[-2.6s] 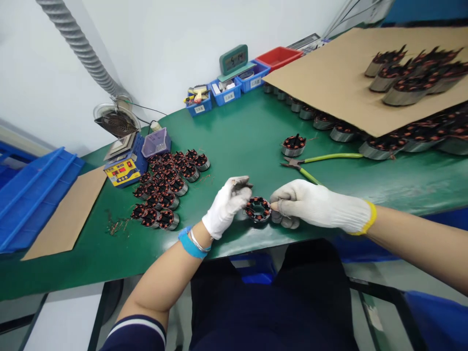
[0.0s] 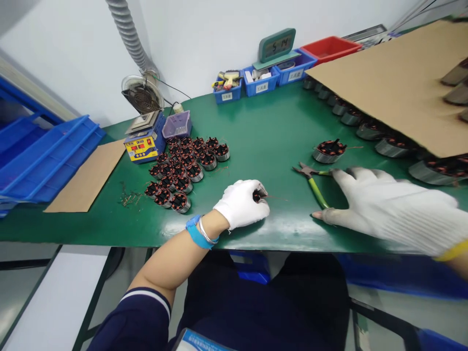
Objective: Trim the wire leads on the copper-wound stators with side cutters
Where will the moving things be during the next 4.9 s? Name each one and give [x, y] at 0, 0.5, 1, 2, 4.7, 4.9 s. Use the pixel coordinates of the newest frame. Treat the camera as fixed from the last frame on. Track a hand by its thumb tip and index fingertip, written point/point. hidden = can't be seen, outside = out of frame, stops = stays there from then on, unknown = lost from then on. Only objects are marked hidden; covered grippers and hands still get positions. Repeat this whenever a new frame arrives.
green-handled side cutters: [314, 178] hidden hidden [299, 205] [339, 176] [339, 176]
copper-wound stator: [257, 198] [255, 196] [254, 194] [250, 199] [310, 127] [310, 127]
left hand: [263, 202]/[265, 196] [265, 194]/[265, 197] [263, 190]/[265, 193] [267, 214]/[249, 190] [191, 205]/[183, 197] [186, 201]/[183, 195]

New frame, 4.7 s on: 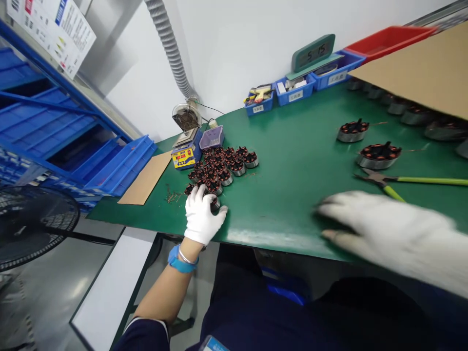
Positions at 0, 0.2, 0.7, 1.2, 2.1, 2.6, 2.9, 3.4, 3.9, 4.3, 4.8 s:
copper-wound stator: [213, 205] [212, 202] [216, 207] [321, 216] [322, 220] [323, 217] [320, 215] [313, 212] stops
left hand: [221, 206]/[214, 198] [217, 203]/[215, 197] [227, 208]/[222, 206] [347, 255]/[315, 188] [326, 226]/[331, 195] [327, 223]/[333, 189] [332, 224]/[330, 186] [325, 229]/[319, 188] [331, 230]/[314, 182] [332, 228]/[314, 185] [335, 229]/[318, 185]

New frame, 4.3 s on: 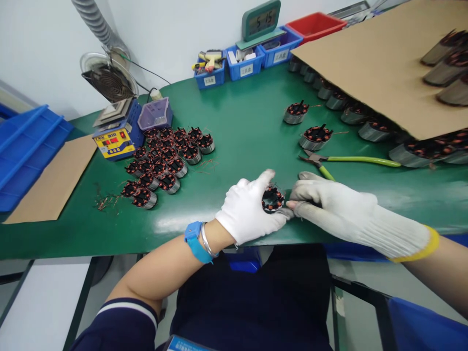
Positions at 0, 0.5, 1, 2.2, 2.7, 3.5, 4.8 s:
copper-wound stator: [273, 200] [271, 199] [278, 205] [270, 206] [271, 207] [277, 212] [280, 192]
left hand: [285, 212]/[269, 169] [288, 212]/[272, 169] [291, 223]/[274, 165] [289, 219]/[280, 178] [285, 215]/[282, 195] [283, 214]/[277, 210] [290, 207]/[278, 186]
right hand: [286, 198]/[303, 211] [296, 189]/[305, 197] [286, 185]/[282, 186] [285, 210]/[280, 208] [287, 206]/[293, 213] [287, 201]/[291, 204] [291, 200]/[298, 208]

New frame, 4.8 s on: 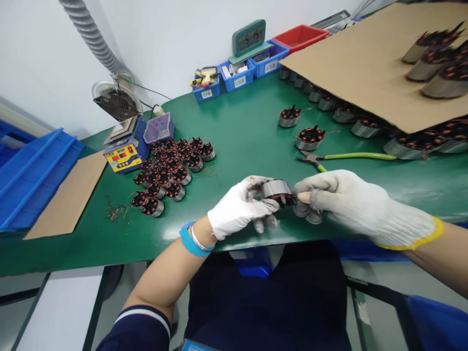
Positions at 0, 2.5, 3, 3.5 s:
green-handled side cutters: [322, 161] [322, 161] [310, 179] [281, 221]
copper-wound stator: [278, 193] [254, 195] stops
left hand: [288, 205]/[277, 187] [260, 198]/[256, 192] [255, 193]/[259, 196] [256, 191]/[260, 193]

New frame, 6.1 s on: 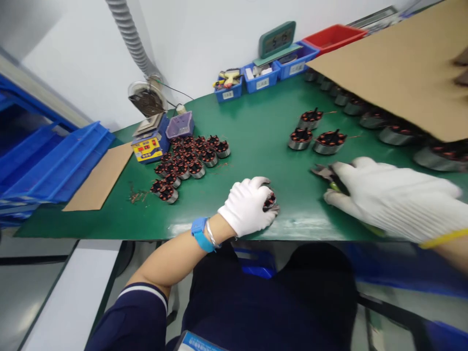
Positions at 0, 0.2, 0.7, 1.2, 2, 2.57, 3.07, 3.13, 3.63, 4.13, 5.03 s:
copper-wound stator: [268, 202] [272, 199] [274, 198] [279, 203] [282, 201] [285, 205] [279, 203] [280, 203] [280, 209] [286, 214] [281, 209]
left hand: [274, 208]/[264, 198] [291, 225]/[269, 177] [278, 212]/[277, 171] [288, 216]/[283, 173] [296, 217]/[271, 160] [297, 220]/[279, 161] [290, 219]/[272, 158] [290, 219]/[272, 160] [293, 218]/[290, 200] [290, 216]/[288, 211] [284, 218]/[281, 211]

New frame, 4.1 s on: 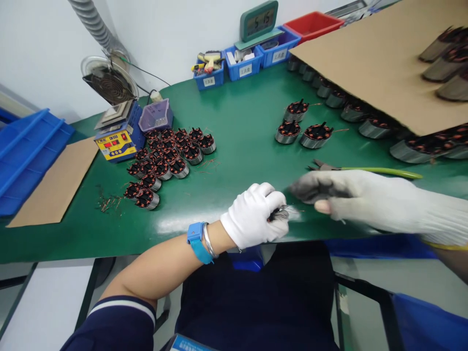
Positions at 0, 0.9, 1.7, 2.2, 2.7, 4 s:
copper-wound stator: [277, 213] [275, 211] [276, 212] [277, 209] [288, 212] [273, 208]
left hand: [282, 215]/[280, 210] [277, 219]/[274, 212] [282, 222]/[280, 200] [279, 189]/[276, 198] [289, 213]/[270, 214] [284, 219]/[275, 191]
right hand: [300, 204]/[297, 197] [277, 215]/[296, 226] [275, 222]/[289, 228] [284, 209]/[303, 221] [301, 203]/[318, 220] [302, 198]/[292, 204]

